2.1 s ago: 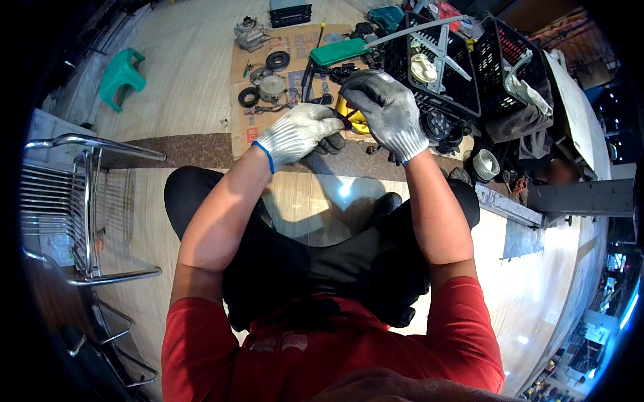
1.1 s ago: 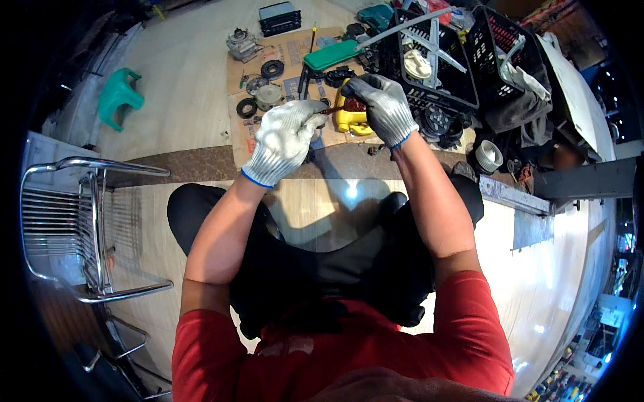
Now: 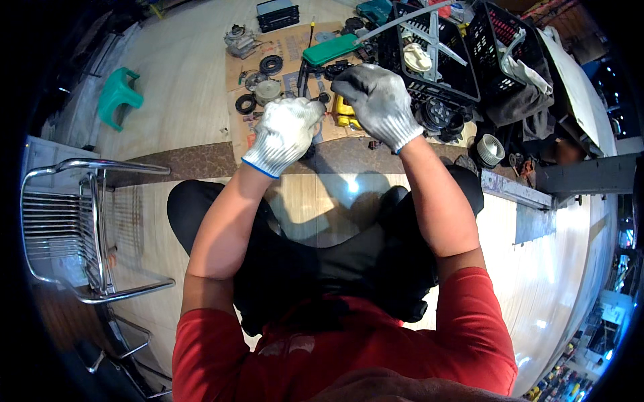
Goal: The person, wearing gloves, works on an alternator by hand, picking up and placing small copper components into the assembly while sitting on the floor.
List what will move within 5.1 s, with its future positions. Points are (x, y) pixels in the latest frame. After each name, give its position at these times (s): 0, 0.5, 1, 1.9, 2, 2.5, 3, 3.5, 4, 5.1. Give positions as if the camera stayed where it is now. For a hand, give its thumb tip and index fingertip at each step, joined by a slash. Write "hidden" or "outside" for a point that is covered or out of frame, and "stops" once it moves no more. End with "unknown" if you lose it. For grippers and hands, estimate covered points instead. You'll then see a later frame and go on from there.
copper wire bundle: (333, 114) (338, 103) (301, 74) (339, 116) (338, 113) (300, 74) (315, 101) (338, 119) (301, 71) (335, 118)
left hand: (315, 120)/(316, 114) (316, 109)/(318, 105) (291, 86)/(287, 84) (315, 119)/(323, 110) (314, 119)/(321, 107) (289, 87)/(289, 92) (305, 109)/(301, 108) (318, 123)/(321, 114) (291, 87)/(290, 86) (315, 123)/(318, 115)
right hand: (338, 87)/(342, 80) (340, 83)/(338, 89) (331, 92)/(333, 87) (339, 81)/(340, 82) (337, 82)/(336, 86) (331, 87)/(332, 87) (331, 90)/(335, 81) (336, 85)/(338, 87) (332, 85)/(330, 85) (338, 87)/(340, 84)

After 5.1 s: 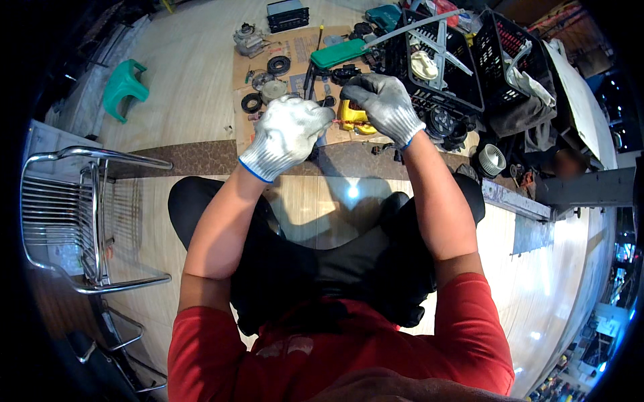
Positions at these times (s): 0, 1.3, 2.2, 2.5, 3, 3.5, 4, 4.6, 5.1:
copper wire bundle: (342, 121) (333, 122) (323, 81) (325, 106) (335, 106) (323, 78) (327, 100) (335, 94) (334, 124)
left hand: (322, 124)/(326, 117) (316, 126)/(312, 123) (308, 93)/(308, 96) (315, 112)/(309, 112) (317, 119)/(319, 109) (309, 91)/(308, 94) (314, 108)/(307, 110) (313, 102)/(322, 108) (321, 126)/(323, 136)
right hand: (347, 90)/(349, 88) (340, 101)/(346, 92) (337, 92)/(340, 84) (341, 98)/(343, 91) (340, 97)/(336, 96) (336, 88)/(341, 81) (342, 95)/(345, 87) (342, 105)/(336, 73) (352, 120)/(350, 110)

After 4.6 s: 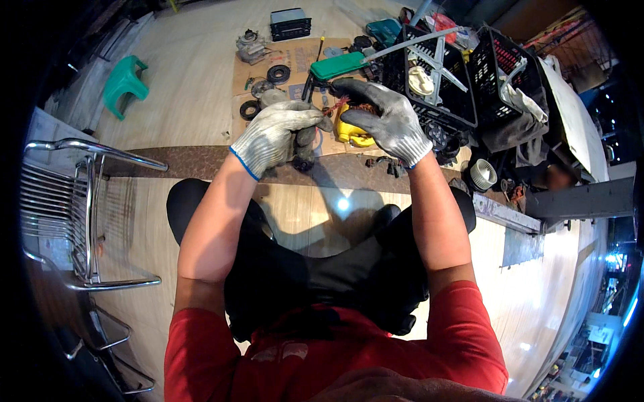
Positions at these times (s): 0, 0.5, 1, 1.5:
copper wire bundle: (338, 107) (336, 136) (337, 107) (339, 113)
left hand: (317, 113)/(324, 119) (323, 136)/(324, 147) (315, 113)/(322, 122) (330, 118)/(332, 127)
right hand: (345, 118)/(341, 86) (353, 133)/(352, 122) (361, 114)/(358, 91) (353, 103)/(349, 103)

